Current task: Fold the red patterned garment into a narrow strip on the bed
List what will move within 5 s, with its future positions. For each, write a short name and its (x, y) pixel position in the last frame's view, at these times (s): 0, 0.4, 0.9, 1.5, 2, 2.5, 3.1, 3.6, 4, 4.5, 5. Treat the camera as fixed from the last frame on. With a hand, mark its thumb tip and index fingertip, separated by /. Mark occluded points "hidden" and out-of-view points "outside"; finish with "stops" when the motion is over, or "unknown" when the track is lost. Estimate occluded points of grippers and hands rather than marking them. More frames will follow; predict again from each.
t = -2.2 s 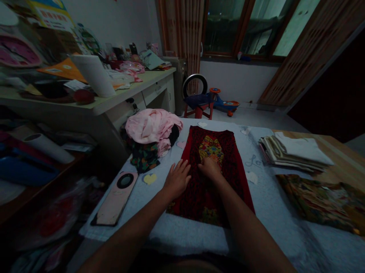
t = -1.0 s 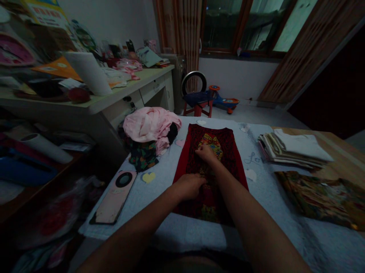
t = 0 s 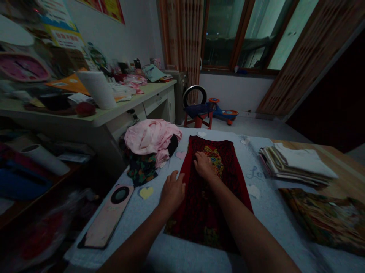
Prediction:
red patterned garment: (209, 187) (209, 186) (209, 182) (210, 178) (211, 177) (211, 177) (210, 177) (210, 179) (208, 180) (209, 186) (209, 185)
left hand: (183, 184)/(185, 175) (178, 184)/(182, 181) (187, 168)/(189, 170) (187, 149)/(186, 150) (189, 140)/(190, 135) (191, 136)/(191, 136) (191, 141)/(193, 141) (190, 149)/(192, 145) (193, 160)/(193, 153) (193, 163)/(191, 156) (192, 157)/(192, 153)
right hand: (195, 161)/(195, 155) (190, 160)/(191, 155) (194, 154)/(192, 150) (195, 154)/(193, 148) (194, 154)/(193, 148) (194, 154)/(193, 148) (194, 153)/(193, 148) (197, 152)/(194, 148) (197, 153)/(194, 148) (203, 164)/(200, 157) (213, 179)/(208, 171)

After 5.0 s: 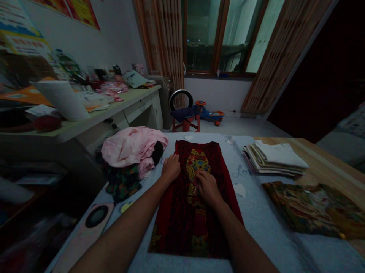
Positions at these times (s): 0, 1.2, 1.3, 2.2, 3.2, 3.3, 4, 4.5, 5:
red patterned garment: (197, 190) (198, 180) (198, 179) (198, 176) stops
left hand: (178, 163)/(179, 158) (173, 160)/(173, 159) (173, 159)/(173, 159) (172, 158)/(172, 159) (173, 159)/(176, 155) (173, 160)/(178, 155) (173, 161)/(178, 154) stops
right hand: (200, 183)/(195, 175) (180, 150)/(176, 148) (181, 149)/(176, 147) (178, 148)/(175, 147) (179, 149)/(178, 144) (179, 148)/(177, 145) (177, 149)/(175, 145) stops

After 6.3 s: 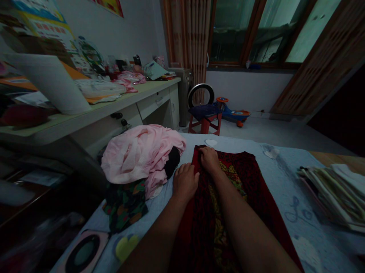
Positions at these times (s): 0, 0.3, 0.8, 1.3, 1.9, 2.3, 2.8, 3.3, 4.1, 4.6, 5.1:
left hand: (197, 173)/(195, 167) (197, 175)/(195, 167) (195, 174)/(196, 167) (198, 176)/(202, 173) stops

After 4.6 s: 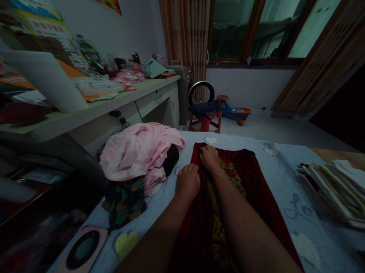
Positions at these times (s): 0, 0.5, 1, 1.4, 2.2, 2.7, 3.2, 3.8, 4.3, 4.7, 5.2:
red patterned garment: (226, 201) (226, 201) (225, 203) (221, 206) (223, 207) stops
left hand: (197, 175)/(199, 173) (197, 176)/(200, 171) (202, 179)/(200, 167) (202, 179)/(197, 167) (197, 178)/(197, 164) (196, 180)/(196, 159) (196, 181)/(198, 160) (196, 180)/(198, 161) (196, 180)/(199, 162) (196, 180)/(198, 161) (197, 180)/(202, 171)
right hand: (201, 154)/(200, 149) (201, 153)/(200, 153) (203, 153)/(201, 151) (202, 153)/(201, 152) (203, 166)/(202, 158) (204, 167)/(202, 160) (203, 168)/(205, 156) (202, 167)/(203, 155) (203, 166)/(204, 154) (202, 166)/(201, 156) (204, 163)/(206, 154)

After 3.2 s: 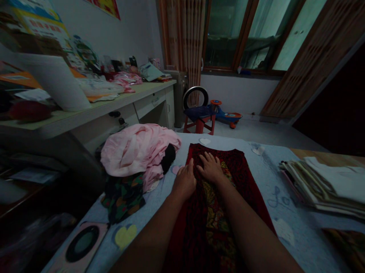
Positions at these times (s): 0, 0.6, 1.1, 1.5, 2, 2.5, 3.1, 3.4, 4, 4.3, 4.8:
left hand: (191, 178)/(193, 159) (191, 178)/(193, 159) (192, 177)/(194, 160) (192, 177)/(193, 160) (193, 177)/(197, 169) stops
right hand: (197, 166)/(200, 155) (197, 165)/(198, 155) (198, 164)/(199, 153) (197, 165)/(195, 156) (198, 162)/(201, 154) (202, 161)/(202, 157) (203, 160)/(205, 153) (200, 163)/(195, 157) stops

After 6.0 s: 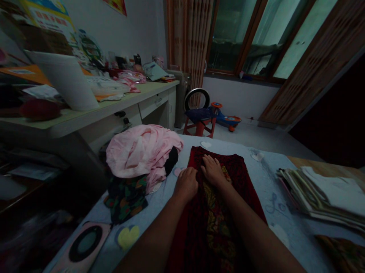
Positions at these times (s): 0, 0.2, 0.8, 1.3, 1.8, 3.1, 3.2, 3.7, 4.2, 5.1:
red patterned garment: (214, 203) (214, 204) (214, 208) (215, 209) (215, 211) (218, 218) stops
left hand: (194, 181)/(198, 175) (194, 181)/(198, 175) (193, 182)/(199, 171) (193, 181)/(198, 171) (192, 180)/(198, 171) (200, 182)/(202, 171) (201, 183)/(202, 172) (204, 184)/(203, 172) stops
right hand: (202, 166)/(202, 158) (202, 169)/(202, 161) (205, 177)/(204, 166) (203, 189)/(200, 177) (203, 203)/(199, 187) (206, 205)/(200, 201) (206, 205)/(201, 202) (207, 202)/(204, 203) (235, 188)/(233, 180) (236, 187)/(233, 181)

